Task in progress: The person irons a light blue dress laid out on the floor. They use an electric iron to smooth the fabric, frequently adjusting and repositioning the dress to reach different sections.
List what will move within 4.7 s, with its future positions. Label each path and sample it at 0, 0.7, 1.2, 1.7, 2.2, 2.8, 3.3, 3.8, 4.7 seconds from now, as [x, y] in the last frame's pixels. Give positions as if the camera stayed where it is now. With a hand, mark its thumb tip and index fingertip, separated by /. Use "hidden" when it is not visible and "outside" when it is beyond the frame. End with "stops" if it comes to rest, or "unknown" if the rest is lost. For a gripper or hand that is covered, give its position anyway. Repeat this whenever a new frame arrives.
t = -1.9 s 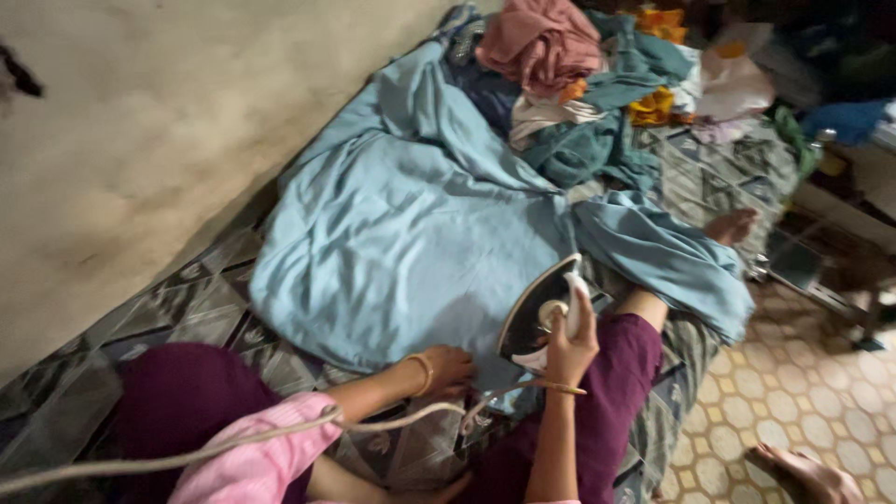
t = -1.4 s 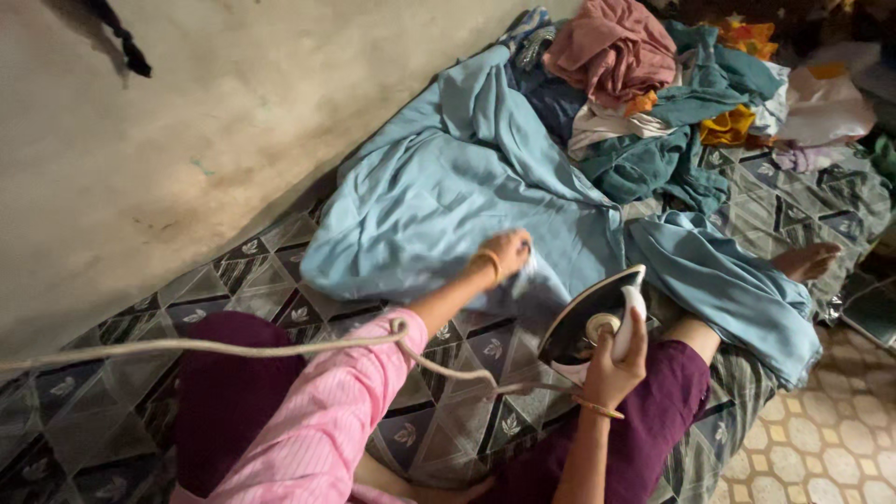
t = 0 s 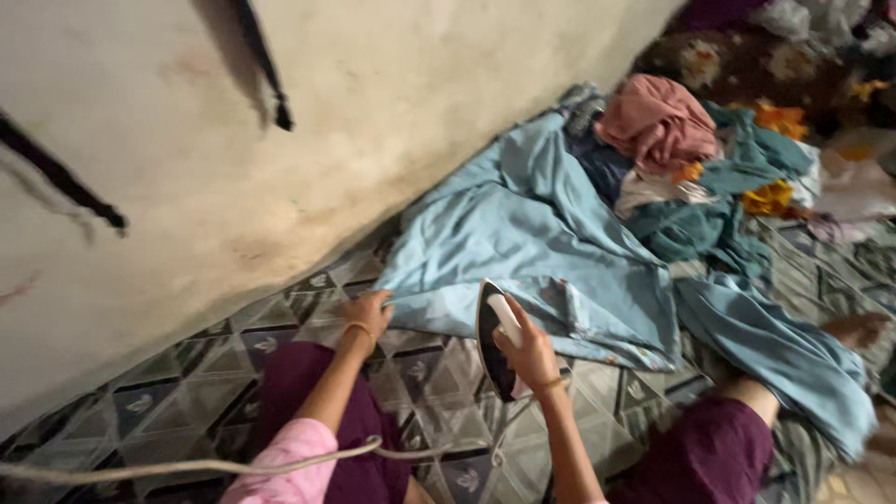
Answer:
black and white electric iron: [501, 336] [437, 327] [423, 283] hidden hidden [403, 327] [445, 323] [455, 372] [464, 397]
light blue embroidered dress: [525, 252] [506, 234] [441, 191] [441, 191] [441, 191] [441, 191] [441, 191] [441, 191] [510, 229]
left hand: [392, 308]/[389, 293] [363, 298]/[355, 282] outside unknown
right hand: [497, 334]/[508, 298] [437, 300]/[440, 280] [405, 264]/[424, 245] [352, 231]/[359, 204] [392, 223]/[392, 206] [390, 237]/[390, 208] [433, 309]/[456, 279] [451, 349]/[457, 326] [689, 303]/[679, 297]

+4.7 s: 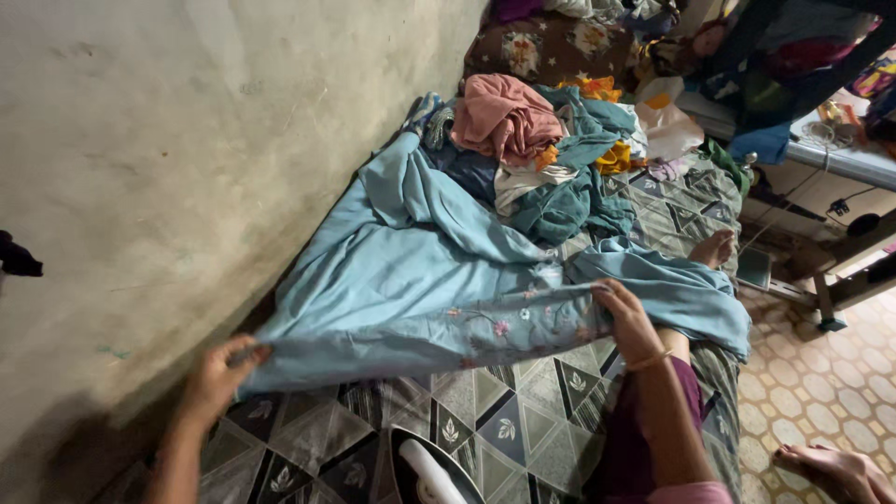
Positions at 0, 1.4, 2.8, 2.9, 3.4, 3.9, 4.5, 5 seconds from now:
black and white electric iron: [434, 473] [434, 473] [434, 473] [434, 473] [434, 473] [434, 473] [472, 456] [563, 414]
light blue embroidered dress: [413, 287] [436, 303] [473, 260] [446, 245] [462, 188] [395, 293] [385, 291] [384, 302]
left hand: [264, 359]/[265, 357] [427, 210]/[397, 145] [302, 214]/[294, 220] [282, 162]/[276, 162] [241, 178]/[246, 169] [203, 340]/[177, 329] [386, 408]/[394, 395] [460, 406]/[466, 402]
right hand: [602, 293]/[592, 291] [569, 417]/[547, 407] [694, 218]/[684, 207] [701, 190]/[690, 181] [689, 291]/[681, 285] [526, 426]/[532, 417] [488, 456]/[507, 420] [586, 408]/[601, 387]

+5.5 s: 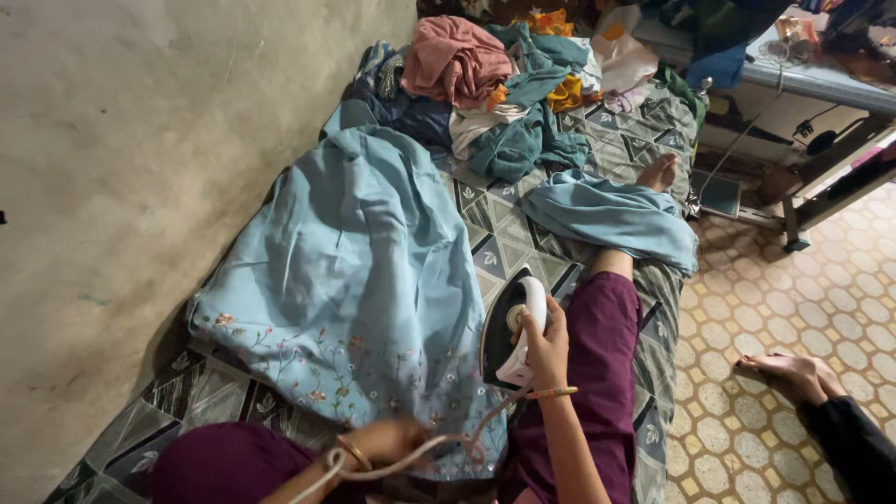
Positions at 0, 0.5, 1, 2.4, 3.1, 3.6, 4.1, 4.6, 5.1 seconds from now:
black and white electric iron: [514, 330] [457, 368] [456, 345] [466, 314] [442, 337] [410, 279] [437, 370] [414, 293] [441, 337]
light blue embroidered dress: [357, 294] [354, 279] [354, 279] [354, 279] [353, 269] [344, 257] stops
left hand: [425, 460]/[427, 448] [429, 319]/[410, 286] [389, 331]/[376, 303] [356, 315]/[346, 290] [356, 247]/[339, 239] [351, 262]/[331, 249] [345, 313]/[330, 287] [337, 309]/[330, 286] [337, 307]/[331, 285]
right hand: [526, 311]/[541, 295] [451, 358]/[470, 335] [451, 320]/[456, 295] [460, 289]/[464, 263] [432, 317]/[433, 286] [400, 252]/[400, 228] [425, 355]/[425, 322] [404, 272]/[407, 245] [430, 317]/[432, 287]

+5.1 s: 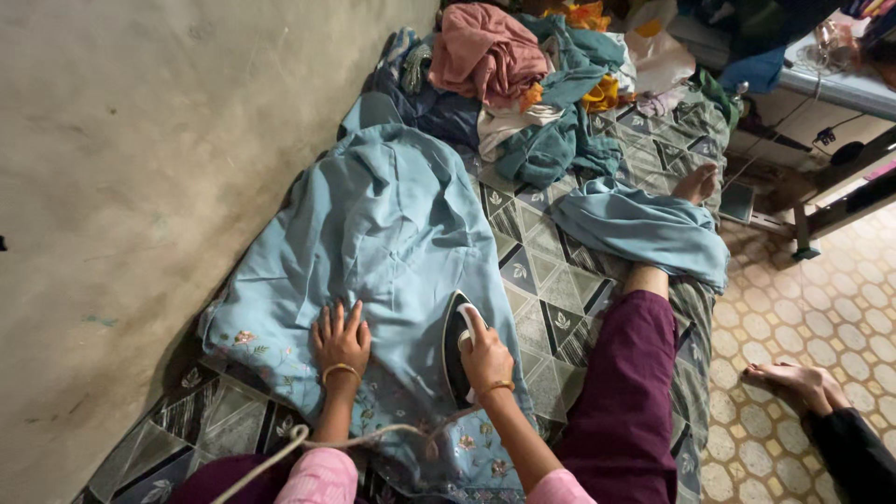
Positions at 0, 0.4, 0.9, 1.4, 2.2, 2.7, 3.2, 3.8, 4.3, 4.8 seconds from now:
black and white electric iron: [465, 350] [459, 272] [488, 306] [476, 308] [460, 278] [460, 276] [487, 329] [481, 314] [516, 371] [602, 314]
light blue embroidered dress: [375, 280] [375, 280] [375, 280] [375, 280] [375, 280] [375, 280] [375, 280] [375, 280] [386, 299] [396, 299]
left hand: [364, 324]/[357, 301] [362, 325]/[355, 302] [364, 321]/[357, 297] [363, 323]/[355, 299] [363, 325]/[355, 301] [361, 322]/[353, 300] [362, 326]/[355, 303] [362, 318]/[356, 295] [434, 329]/[435, 312] [520, 354]/[516, 351]
right hand: [466, 339]/[469, 307] [458, 254]/[462, 230] [492, 292]/[496, 263] [479, 292]/[481, 264] [460, 262]/[454, 235] [462, 259]/[461, 232] [493, 316]/[497, 285] [488, 303]/[489, 272] [530, 359]/[531, 324] [641, 313]/[658, 273]

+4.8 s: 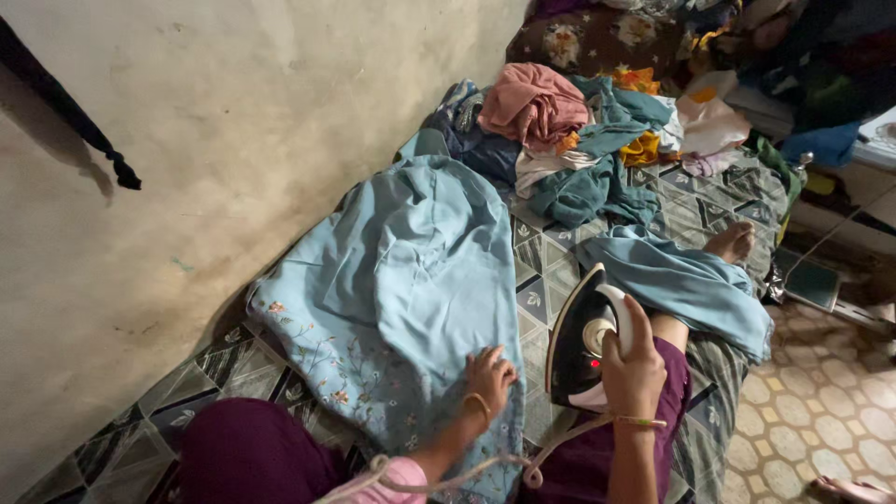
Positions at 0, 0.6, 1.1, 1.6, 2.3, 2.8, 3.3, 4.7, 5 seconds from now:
black and white electric iron: [588, 339] [559, 332] [520, 350] [473, 359] [400, 369] stops
light blue embroidered dress: [406, 301] [416, 315] [408, 312] [423, 318] [422, 307] [411, 292] [452, 291] [421, 254] [422, 268]
left hand: [515, 377]/[512, 374] [456, 394]/[454, 383] [351, 359]/[347, 356] [356, 360]/[350, 346] [250, 368]/[232, 356] [338, 276]/[327, 255] [344, 316]/[349, 308] [347, 235]/[338, 212] [323, 319]/[285, 289]
right hand: [611, 332]/[630, 296] [576, 324]/[590, 286] [531, 336]/[536, 301] [473, 342]/[475, 309] [425, 338]/[429, 330] [435, 213]/[439, 205] [577, 239]/[585, 231] [544, 236]/[570, 216] [498, 321]/[528, 318]

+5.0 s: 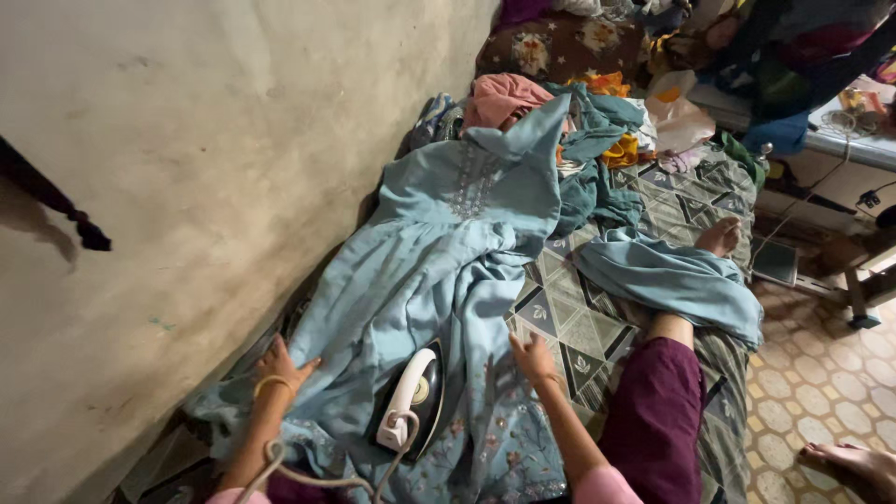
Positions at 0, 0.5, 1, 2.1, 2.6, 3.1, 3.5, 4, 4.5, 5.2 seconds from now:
black and white electric iron: [413, 400] [413, 400] [413, 400] [533, 347] [596, 350] [475, 383] [453, 434] [432, 364] [435, 433] [465, 440]
light blue embroidered dress: [420, 287] [444, 308] [458, 322] [439, 331] [448, 336] [437, 331] [442, 323] stops
left hand: [322, 354]/[276, 326] [305, 358]/[281, 354] [287, 358]/[266, 353] [401, 367]/[407, 358] outside/[499, 478] [415, 393]/[412, 362] [388, 442]/[374, 388] [379, 450]/[368, 381] [378, 410]/[376, 382] [397, 394]/[374, 366]
right hand: [505, 333]/[532, 327] [618, 345]/[624, 354] [688, 419]/[701, 426] [544, 337]/[535, 342] [597, 335]/[599, 346] [464, 364]/[481, 357] [448, 425]/[453, 392] [431, 357]/[432, 331] [429, 424]/[427, 393] [462, 429]/[464, 395]

